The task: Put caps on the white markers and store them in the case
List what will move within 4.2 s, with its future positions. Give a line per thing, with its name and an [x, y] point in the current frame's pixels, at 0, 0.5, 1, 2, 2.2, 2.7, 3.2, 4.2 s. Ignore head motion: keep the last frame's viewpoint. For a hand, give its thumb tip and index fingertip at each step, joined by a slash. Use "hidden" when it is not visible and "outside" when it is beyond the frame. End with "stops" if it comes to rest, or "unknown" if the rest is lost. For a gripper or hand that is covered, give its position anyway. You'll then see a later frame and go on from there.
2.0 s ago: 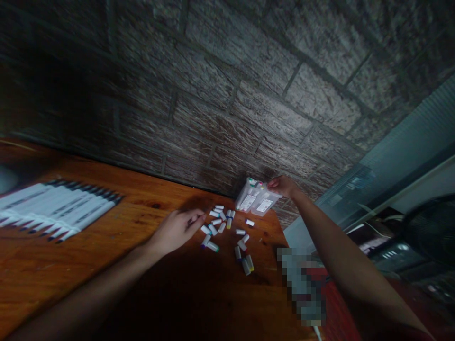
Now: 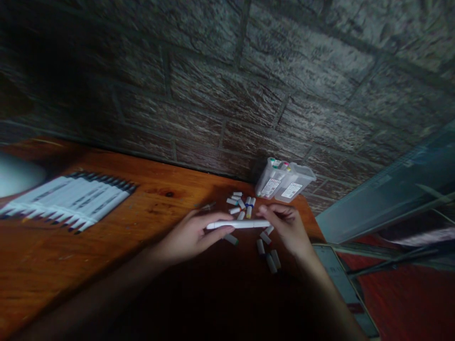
white marker with pink ends: [236, 224] [244, 245] [245, 228] [233, 203] [235, 204] [235, 221] [314, 163] [291, 186]
white marker with green tips: [207, 207] [207, 207] [207, 207] hidden hidden hidden [204, 213] [225, 239]
white cap with pink end: [263, 224] [268, 245] [269, 225] [263, 207] [264, 209] hidden hidden hidden
left hand: [229, 231]/[235, 223] [239, 250]/[244, 248] [240, 235]/[241, 226] [221, 209]/[221, 196] [222, 208]/[223, 194] [229, 222]/[233, 204] [204, 216]/[204, 218] [235, 227]/[237, 225]
right hand: [258, 207]/[254, 214] [277, 193]/[264, 224] [284, 193]/[265, 214] [273, 207]/[273, 206] [274, 208]/[272, 206] [238, 241]/[237, 245] [307, 162]/[310, 165] [244, 219]/[239, 219]

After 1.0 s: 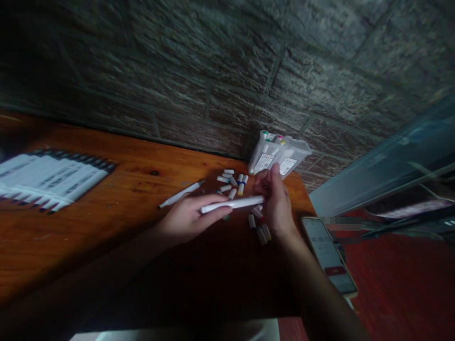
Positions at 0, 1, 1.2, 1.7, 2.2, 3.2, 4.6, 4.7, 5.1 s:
white marker with pink ends: [232, 204] [219, 178] [221, 179] [222, 196] [310, 136] [283, 159] stops
white marker with green tips: [181, 194] hidden hidden hidden [185, 192] [210, 218] [219, 179] stops
white cap with pink end: [257, 200] [250, 181] [251, 183] hidden hidden hidden hidden hidden hidden
left hand: [227, 211]/[230, 203] [203, 184]/[205, 171] [204, 182]/[206, 168] [214, 198]/[219, 180] [191, 194]/[191, 196] [221, 203]/[224, 201] [201, 186]/[204, 181] [200, 186]/[202, 183] [200, 187]/[199, 184]
right hand: [274, 165]/[254, 189] [262, 180]/[262, 180] [262, 181]/[260, 180] [224, 217]/[224, 221] [302, 135]/[306, 139] [231, 195]/[226, 195] [252, 186]/[250, 189] stops

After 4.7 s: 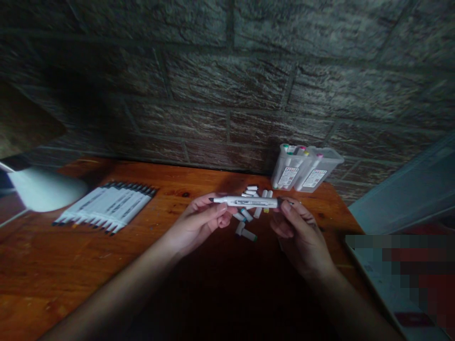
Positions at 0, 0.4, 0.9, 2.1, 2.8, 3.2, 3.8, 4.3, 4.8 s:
white marker with green tips: [247, 202] [247, 201] [247, 201] [249, 205] [309, 207] [295, 227] [258, 236] [277, 226] [277, 232]
left hand: [229, 208]/[230, 203] [229, 208]/[227, 205] [227, 208]/[229, 203] [228, 208]/[232, 208] [225, 189]/[215, 216] [242, 209]/[243, 219] [259, 242]/[264, 241] [248, 218]/[250, 225] [247, 216]/[247, 224]
right hand: [281, 205]/[280, 208] [281, 206]/[280, 205] [280, 206]/[279, 203] [278, 211]/[273, 204] [320, 182]/[308, 192] [310, 183]/[309, 208] [265, 214]/[260, 216] [278, 199]/[270, 211] [271, 203]/[266, 205]

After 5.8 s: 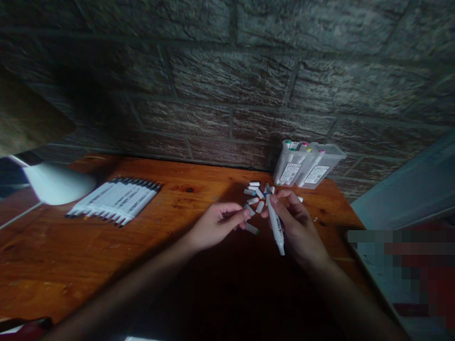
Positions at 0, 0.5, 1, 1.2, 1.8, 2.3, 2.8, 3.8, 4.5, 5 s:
white marker with green tips: [276, 225] [277, 223] [277, 224] [269, 228] [267, 230] [229, 251] [238, 253] [253, 207] [260, 212] [258, 233]
left hand: [250, 214]/[248, 226] [251, 215]/[248, 228] [255, 226]/[255, 234] [256, 231]/[254, 239] [254, 231]/[249, 241] [247, 239]/[251, 247] [243, 231]/[243, 236] [238, 195]/[227, 215] [258, 226]/[254, 236] [257, 229]/[255, 239]
right hand: [272, 198]/[273, 200] [271, 198]/[263, 195] [271, 202]/[260, 198] [262, 208]/[251, 206] [258, 209]/[248, 209] [241, 237]/[233, 233] [241, 241]/[234, 237] [275, 198]/[272, 196] [266, 203]/[264, 220] [265, 206]/[265, 226]

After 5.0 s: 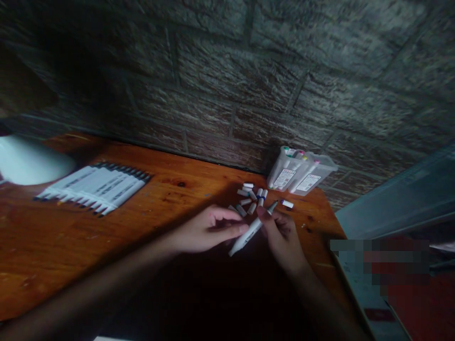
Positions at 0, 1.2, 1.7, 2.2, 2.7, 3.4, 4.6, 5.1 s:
white marker with green tips: [249, 233] [244, 220] [222, 192] [212, 184] [232, 225] [234, 233] [235, 193] [235, 204]
white cap with green end: [246, 227] [246, 227] [239, 228] [241, 221] [268, 195] [267, 200] [256, 224] [256, 229]
left hand: [249, 229]/[245, 239] [244, 227]/[248, 225] [226, 194]/[230, 192] [216, 173]/[222, 182] [240, 228]/[237, 231] [243, 236]/[239, 241] [234, 200]/[241, 199] [240, 209]/[245, 212]
right hand: [258, 207]/[256, 227] [253, 212]/[245, 211] [241, 235]/[238, 231] [246, 227]/[240, 222] [272, 203]/[273, 192] [277, 200]/[274, 191] [252, 217]/[251, 210] [247, 219]/[242, 210]

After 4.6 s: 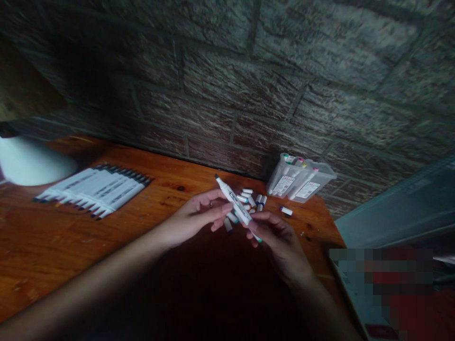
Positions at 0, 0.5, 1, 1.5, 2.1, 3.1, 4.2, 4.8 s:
white marker with green tips: [234, 202] [233, 212] [254, 213] [251, 212] [275, 205] [296, 188] [274, 202] [261, 204]
white cap with green end: [255, 234] [254, 239] [261, 237] [262, 235] [263, 231] [264, 221] [265, 239] [240, 223]
left hand: [233, 208]/[239, 207] [238, 217]/[244, 220] [221, 195]/[196, 209] [218, 192]/[195, 209] [231, 204]/[224, 220] [231, 215]/[235, 218] [237, 228]/[240, 230] [243, 229]/[241, 232]
right hand: [250, 226]/[249, 219] [246, 228]/[241, 219] [256, 214]/[245, 221] [253, 215]/[247, 232] [270, 213]/[268, 207] [297, 196]/[293, 177] [279, 204]/[264, 196] [255, 208]/[254, 213]

